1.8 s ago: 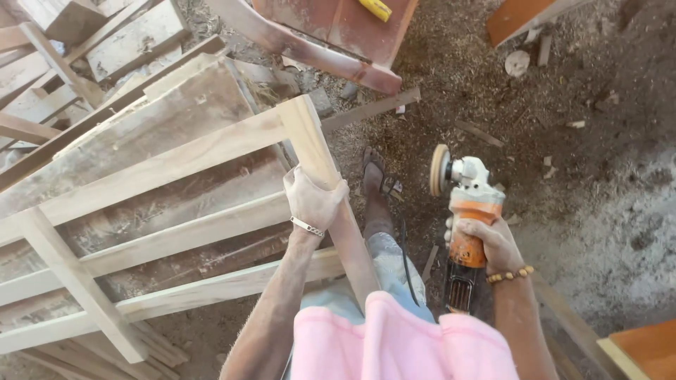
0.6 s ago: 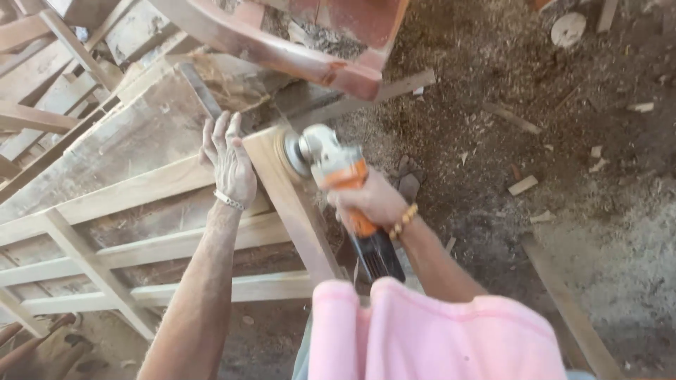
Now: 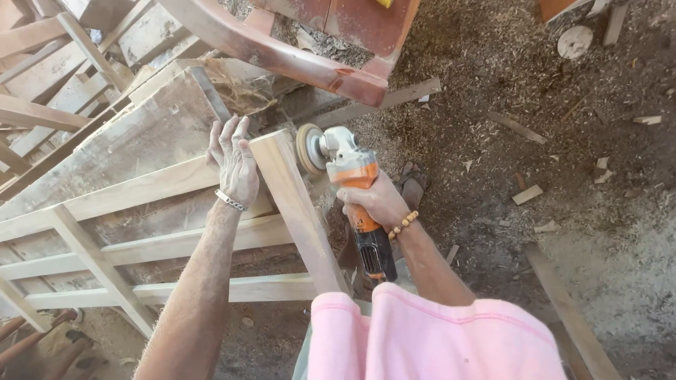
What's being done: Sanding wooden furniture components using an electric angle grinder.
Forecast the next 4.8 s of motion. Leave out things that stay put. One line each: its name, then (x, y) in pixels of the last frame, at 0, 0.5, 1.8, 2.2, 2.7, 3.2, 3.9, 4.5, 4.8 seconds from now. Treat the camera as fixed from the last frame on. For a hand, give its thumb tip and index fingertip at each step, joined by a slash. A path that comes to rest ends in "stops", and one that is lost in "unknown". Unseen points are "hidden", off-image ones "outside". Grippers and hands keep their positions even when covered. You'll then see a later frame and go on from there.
orange and black angle grinder: (356, 183) (347, 171) (347, 158) (345, 172) (367, 240) (373, 257) (378, 268) (376, 253) (378, 256)
pale slatted wooden frame: (174, 245) (172, 251) (171, 250) (168, 252) (166, 259) (162, 265) stops
right hand: (342, 196)/(339, 181) (336, 183)/(331, 164) (337, 172)/(330, 154) (339, 192)/(329, 174) (355, 257)/(347, 237) (360, 277)/(355, 252) (367, 275)/(361, 257) stops

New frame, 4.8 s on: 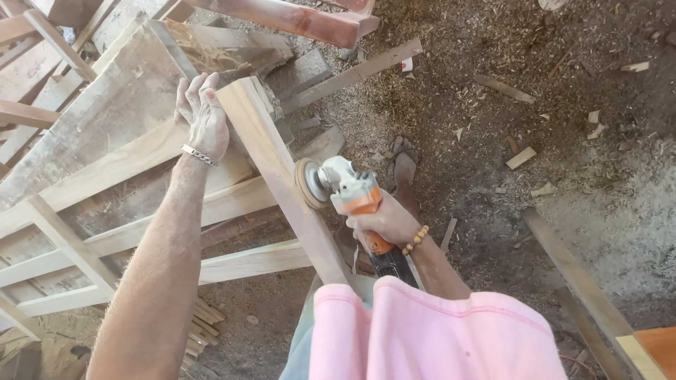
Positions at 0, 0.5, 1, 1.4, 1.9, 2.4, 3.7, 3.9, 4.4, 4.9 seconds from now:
orange and black angle grinder: (363, 207) (378, 216) (367, 220) (375, 214) (366, 209) (367, 217) (368, 224) (354, 200) (365, 234) (361, 219)
pale slatted wooden frame: (137, 233) (135, 234) (134, 236) (131, 229) (129, 230) (130, 238) (125, 225) (124, 226) (120, 226) (119, 232)
left hand: (213, 92)/(215, 77) (210, 91)/(214, 77) (211, 90)/(213, 74) (206, 86)/(212, 71) (207, 86)/(211, 72) (206, 86)/(210, 71) (209, 78)/(213, 64) (207, 78)/(210, 62) (205, 74)/(206, 59) (205, 72)/(207, 57)
right hand: (354, 226)/(345, 211) (367, 231)/(360, 213) (357, 232)/(350, 214) (364, 230)/(358, 214) (354, 226)/(349, 213) (355, 227)/(349, 211) (354, 241)/(347, 221) (344, 225)/(338, 209) (353, 252)/(345, 225) (350, 236)/(342, 216)

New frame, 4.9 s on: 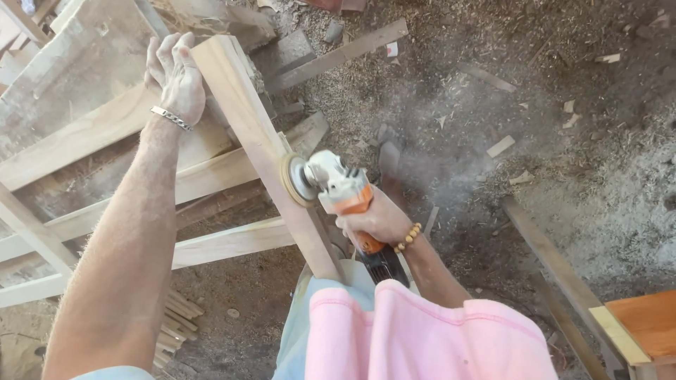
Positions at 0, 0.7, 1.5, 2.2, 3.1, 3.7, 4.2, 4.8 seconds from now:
orange and black angle grinder: (352, 205) (355, 221) (343, 177) (356, 216) (354, 221) (347, 202) (363, 237) (376, 254)
pale slatted wooden frame: (92, 220) (81, 238) (81, 231) (85, 226) (115, 209) (112, 209) (114, 214) (114, 202)
left hand: (187, 50)/(189, 38) (183, 48)/(188, 36) (183, 49)/(187, 37) (183, 48)/(191, 34) (178, 36)/(174, 18) (179, 38)/(188, 26) (175, 33)/(169, 17) (175, 27)/(160, 13)
right hand: (340, 222)/(332, 202) (347, 236)/(337, 219) (334, 197)/(326, 177) (346, 233)/(337, 216) (345, 245)/(337, 226) (336, 222)/(326, 203) (356, 256)/(345, 239) (372, 273)/(361, 255)

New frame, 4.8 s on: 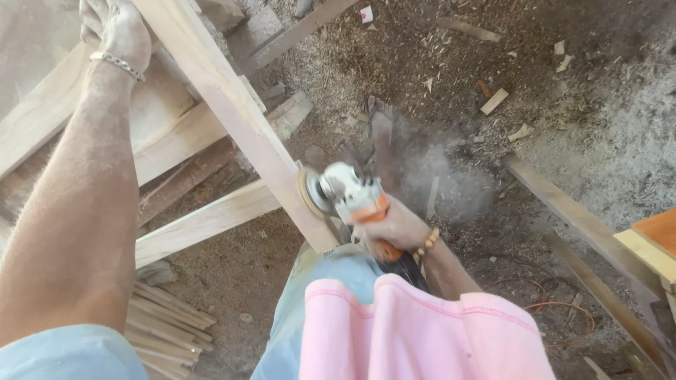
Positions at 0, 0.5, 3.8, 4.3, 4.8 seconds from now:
orange and black angle grinder: (368, 213) (369, 209) (404, 225) (415, 242) (385, 178)
pale slatted wooden frame: (79, 195) (81, 210) (155, 129) (134, 153) (112, 177)
left hand: outside (132, 10)/outside (177, 14)/(143, 18) unknown
right hand: (365, 234)/(352, 217) (362, 228)/(353, 213) (396, 249)/(388, 229) (407, 262)/(400, 242) (380, 201)/(368, 179)

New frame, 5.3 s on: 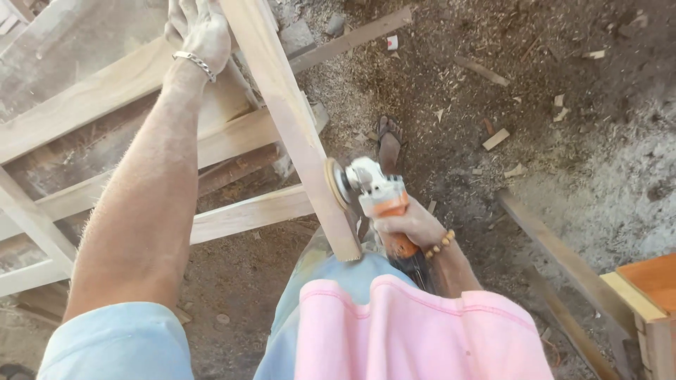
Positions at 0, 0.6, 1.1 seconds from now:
orange and black angle grinder: (388, 209) (483, 295) (386, 305)
pale slatted wooden frame: (106, 188) (141, 196) (162, 185)
left hand: (215, 12)/outside (267, 98)/(231, 53) (229, 235)/(209, 210)
right hand: (381, 227)/(372, 207) (459, 300)/(465, 273) (368, 300)/(392, 282)

